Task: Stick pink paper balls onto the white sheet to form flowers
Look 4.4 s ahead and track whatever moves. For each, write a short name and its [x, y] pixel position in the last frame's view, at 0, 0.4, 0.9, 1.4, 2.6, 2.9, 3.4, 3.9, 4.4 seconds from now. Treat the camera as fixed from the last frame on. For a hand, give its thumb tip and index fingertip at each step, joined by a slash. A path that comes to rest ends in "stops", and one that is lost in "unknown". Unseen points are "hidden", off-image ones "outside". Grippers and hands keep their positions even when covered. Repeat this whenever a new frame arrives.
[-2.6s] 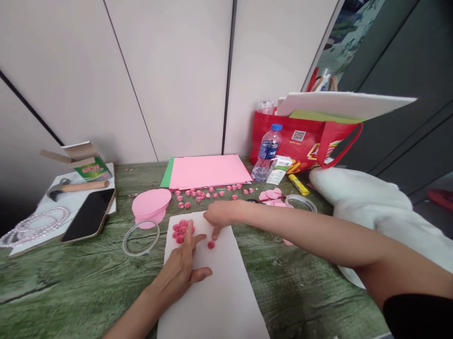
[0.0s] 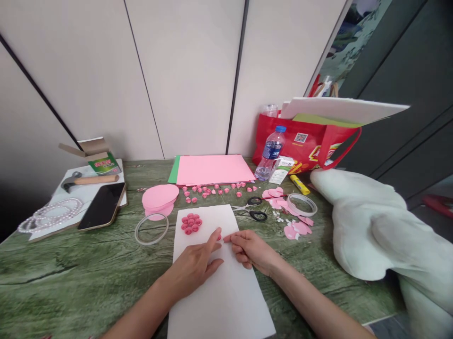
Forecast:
small white tape piece: hidden hidden [222, 227] [223, 234] [215, 246] [216, 247] [216, 246] hidden hidden
left hand: [220, 261]/[221, 229] [223, 264]/[225, 232] [216, 252]/[220, 227] [189, 229]/[223, 233] [206, 251]/[215, 250] [209, 251]/[214, 252] [208, 251]/[213, 252] [208, 252]/[213, 254] [208, 255]/[214, 253]
right hand: [225, 237]/[225, 241] [226, 240]/[222, 242] [226, 236]/[225, 237] [225, 241]/[222, 244] [217, 247]/[217, 251] [219, 246]/[217, 249] [219, 245]/[217, 249] [221, 243]/[219, 247] [229, 243]/[228, 247]

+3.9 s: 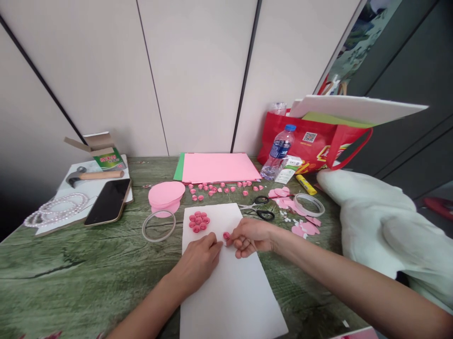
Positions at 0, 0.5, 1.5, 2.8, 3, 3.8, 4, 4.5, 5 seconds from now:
black-handled scissors: [256, 207] [256, 207] [255, 208] [273, 194] [273, 196] [273, 200] [271, 201] [243, 259] [245, 264]
thin roll of white double-sided tape: [159, 226] [159, 226] [153, 224] [180, 194] [182, 195] [170, 198] [173, 199] [198, 205] [222, 223]
left hand: [217, 250]/[221, 252] [217, 252]/[222, 251] [170, 229]/[167, 234] [178, 205]/[184, 204] [178, 206]/[183, 206] [155, 200]/[173, 222] [166, 199]/[174, 225] [200, 224]/[208, 210] [223, 248]/[229, 228]
right hand: [230, 241]/[228, 244] [239, 241]/[237, 245] [276, 220]/[260, 211] [274, 199]/[274, 189] [272, 198]/[271, 189] [266, 203]/[266, 193] [264, 202]/[262, 194] [264, 281]/[230, 273] [264, 279]/[233, 280]

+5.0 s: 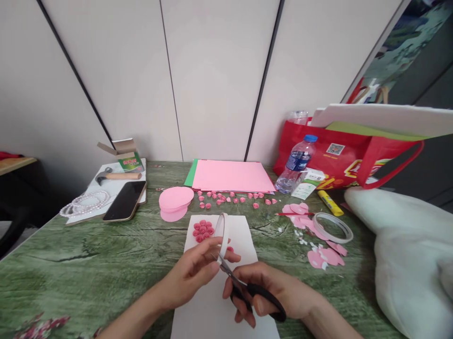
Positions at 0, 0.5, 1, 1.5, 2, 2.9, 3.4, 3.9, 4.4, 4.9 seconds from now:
black-handled scissors: [242, 286] [241, 287] [259, 267] [250, 281] [248, 286] [248, 288] [266, 268] [259, 259] [265, 235] [255, 286]
thin roll of white double-sided tape: [222, 237] [221, 236] [214, 228] [208, 240] [213, 240] [227, 254] [225, 250] [213, 251] [227, 251] [220, 255]
left hand: [220, 264]/[230, 243] [219, 263]/[225, 242] [215, 252]/[211, 234] [214, 252]/[210, 215] [216, 254]/[207, 246] [226, 273]/[224, 283] [221, 274]/[222, 235] [210, 254]/[192, 215] [224, 279]/[209, 225] [216, 266]/[196, 218]
right hand: [259, 310]/[228, 301] [248, 326]/[230, 299] [284, 304]/[248, 277] [278, 321]/[240, 295] [276, 323]/[241, 308] [261, 305]/[241, 307] [302, 314]/[252, 282] [274, 277]/[246, 265] [276, 232]/[253, 230] [282, 294]/[243, 311]

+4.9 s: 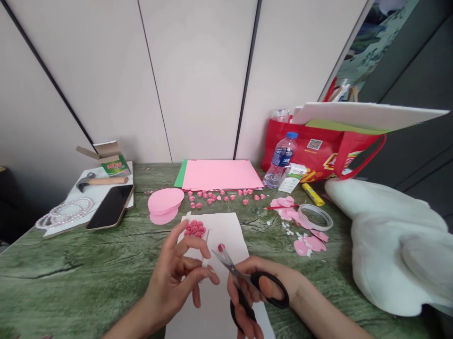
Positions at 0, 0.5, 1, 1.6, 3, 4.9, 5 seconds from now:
black-handled scissors: [242, 281] [241, 288] [242, 285] [256, 225] [261, 224] stops
thin roll of white double-sided tape: [208, 254] [218, 261] [214, 264] [147, 236] [136, 257] stops
small white tape piece: hidden hidden hidden [159, 200] [202, 226] hidden hidden
left hand: [206, 265]/[183, 220] [211, 281]/[192, 228] [210, 282]/[197, 230] [171, 229]/[164, 202] [176, 219]/[183, 205] [208, 260]/[205, 225] [208, 261]/[203, 225]
right hand: [268, 284]/[234, 307] [265, 288]/[235, 314] [254, 301]/[241, 305] [254, 237]/[254, 223] [203, 227]/[206, 229] [210, 249]/[200, 252] [212, 249]/[201, 250]

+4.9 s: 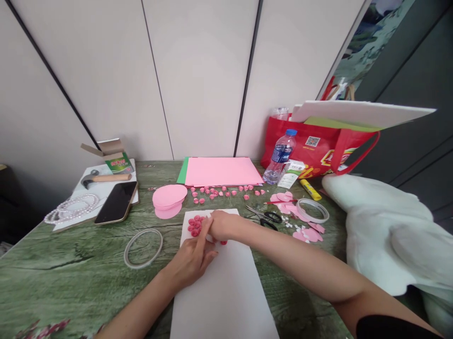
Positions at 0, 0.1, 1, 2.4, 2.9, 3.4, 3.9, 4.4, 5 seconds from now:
left hand: [213, 249]/[210, 216] [213, 250]/[208, 217] [206, 236]/[200, 210] [206, 240]/[203, 214] [208, 240]/[208, 213] [207, 239]/[207, 215] [208, 241]/[215, 230] [208, 242]/[215, 240] [209, 242]/[217, 233]
right hand: [214, 239]/[205, 243] [216, 240]/[205, 241] [221, 238]/[221, 235] [221, 236]/[220, 237] [262, 232]/[258, 236] [234, 236]/[230, 232] [232, 242]/[226, 236] [232, 240]/[229, 236] [230, 233]/[229, 236]

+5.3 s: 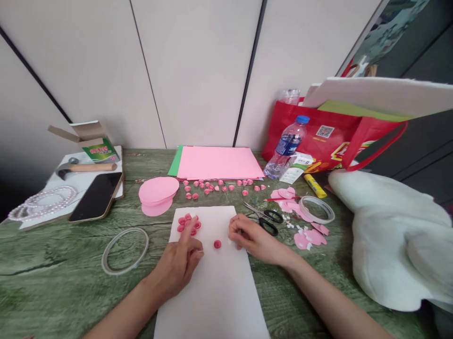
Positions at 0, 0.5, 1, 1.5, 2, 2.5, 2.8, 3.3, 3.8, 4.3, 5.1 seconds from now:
small white tape piece: hidden hidden hidden hidden hidden [189, 214] [190, 215] [189, 214] [197, 219] [189, 212] [189, 212]
left hand: [199, 248]/[207, 246] [196, 244]/[202, 222] [196, 247]/[204, 231] [197, 246]/[205, 232] [197, 246]/[196, 216] [197, 246]/[195, 218] [198, 248]/[193, 217] [197, 247]/[193, 217] [200, 252]/[198, 220] [194, 245]/[192, 214] [195, 245]/[191, 214]
right hand: [230, 234]/[233, 241] [242, 228]/[238, 231] [226, 251]/[220, 249] [227, 252]/[221, 249] [227, 251]/[223, 251] [225, 251]/[223, 254] [223, 249]/[225, 255] [226, 249]/[225, 254] [224, 246]/[226, 250] [269, 222]/[266, 220] [225, 250]/[210, 255]

